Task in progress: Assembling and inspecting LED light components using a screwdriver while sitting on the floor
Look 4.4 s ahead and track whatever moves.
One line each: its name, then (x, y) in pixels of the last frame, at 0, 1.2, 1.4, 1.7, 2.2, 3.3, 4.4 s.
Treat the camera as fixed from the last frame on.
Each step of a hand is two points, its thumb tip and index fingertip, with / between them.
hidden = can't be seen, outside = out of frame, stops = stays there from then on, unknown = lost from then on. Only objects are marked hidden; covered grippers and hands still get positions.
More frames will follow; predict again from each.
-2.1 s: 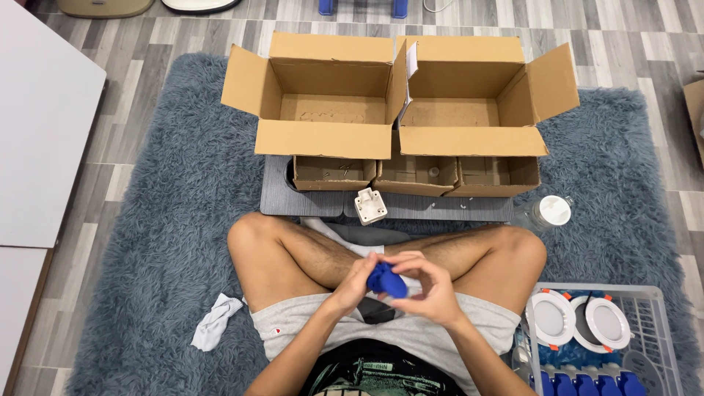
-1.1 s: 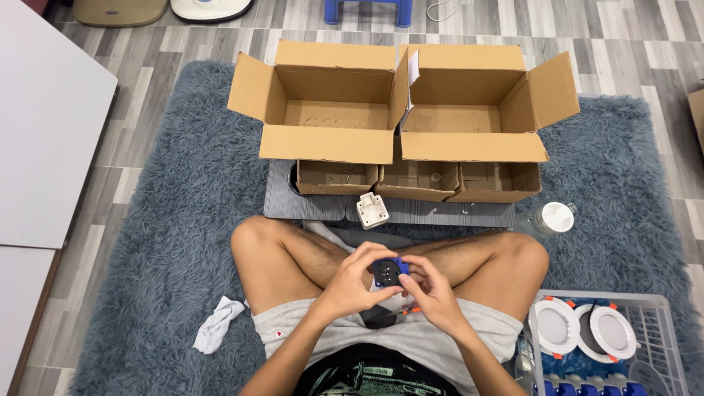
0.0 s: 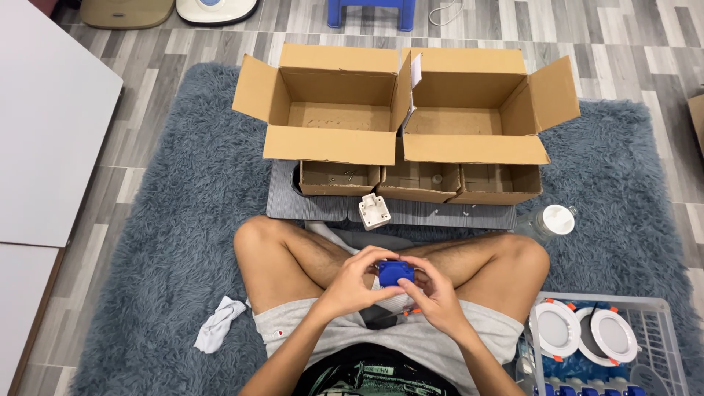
blue socket cover with black insert: (395, 274) (397, 267) (393, 269) (398, 270) (396, 267) (306, 117) (297, 129)
left hand: (397, 291)/(396, 259) (390, 280)/(393, 250) (389, 276)/(392, 257) (393, 288)/(395, 256) (399, 280)/(399, 251) (320, 114)/(307, 114) (383, 223)/(356, 198)
right hand: (403, 285)/(402, 259) (401, 287)/(403, 259) (400, 290)/(400, 263) (405, 282)/(405, 251) (403, 284)/(401, 277) (429, 256)/(432, 245) (426, 226)/(425, 225)

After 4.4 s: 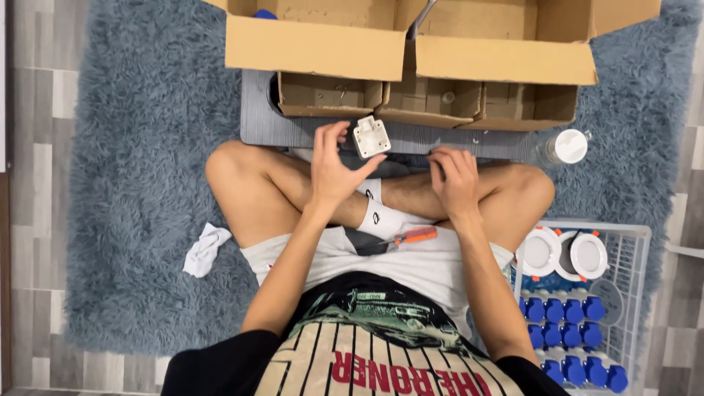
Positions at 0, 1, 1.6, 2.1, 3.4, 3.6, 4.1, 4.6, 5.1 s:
white square plastic housing: (371, 136) (382, 148) (388, 149) (382, 158) (380, 159) (379, 159) (381, 158) (382, 165) (385, 164)
left hand: (381, 156)/(348, 124) (396, 166)/(372, 130) (396, 168)/(387, 133) (391, 175)/(384, 138) (390, 177)/(384, 141) (389, 177)/(384, 140) (387, 180)/(385, 136) (385, 187)/(384, 142) (386, 188)/(388, 143)
right hand: (429, 157)/(428, 157) (425, 165)/(423, 163) (406, 147)/(402, 143) (392, 144)/(386, 141) (391, 148)/(385, 148) (392, 147)/(385, 147) (393, 150)/(386, 144) (397, 150)/(392, 146) (397, 151)/(391, 149)

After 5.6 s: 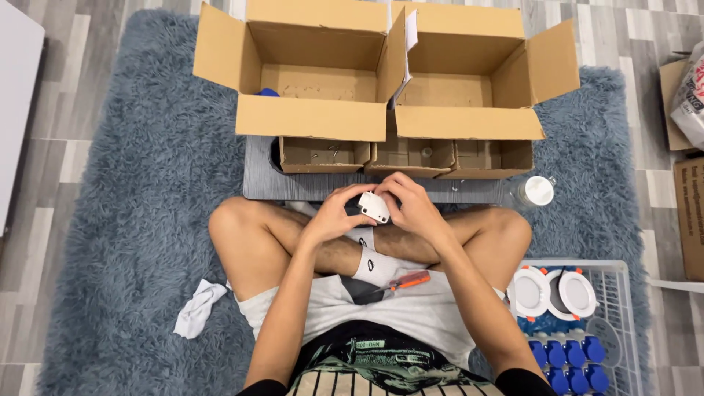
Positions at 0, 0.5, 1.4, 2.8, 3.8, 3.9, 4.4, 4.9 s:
right hand: (384, 195)/(379, 196) (385, 195)/(378, 195) (385, 194)/(380, 194) (386, 195)/(382, 196) (404, 196)/(399, 191) (401, 198)/(396, 194) (390, 207)/(386, 208) (387, 211)/(385, 213)

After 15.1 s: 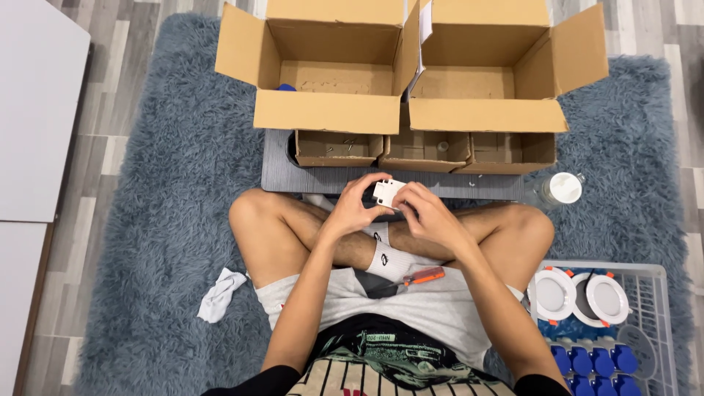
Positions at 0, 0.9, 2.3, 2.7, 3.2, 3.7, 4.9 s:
white square plastic housing: (389, 194) (373, 206) (396, 192) (393, 188) (390, 201) (391, 200) (383, 223)
left hand: (393, 216)/(390, 177) (388, 228)/(378, 184) (396, 209)/(387, 176) (394, 204)/(381, 176) (398, 214)/(382, 189) (400, 213)/(383, 188) (381, 242)/(378, 208)
right hand: (399, 205)/(397, 208) (432, 203)/(428, 201) (317, 392)/(301, 392) (326, 326)/(321, 330) (350, 307)/(342, 302) (405, 244)/(402, 238) (423, 210)/(417, 201)

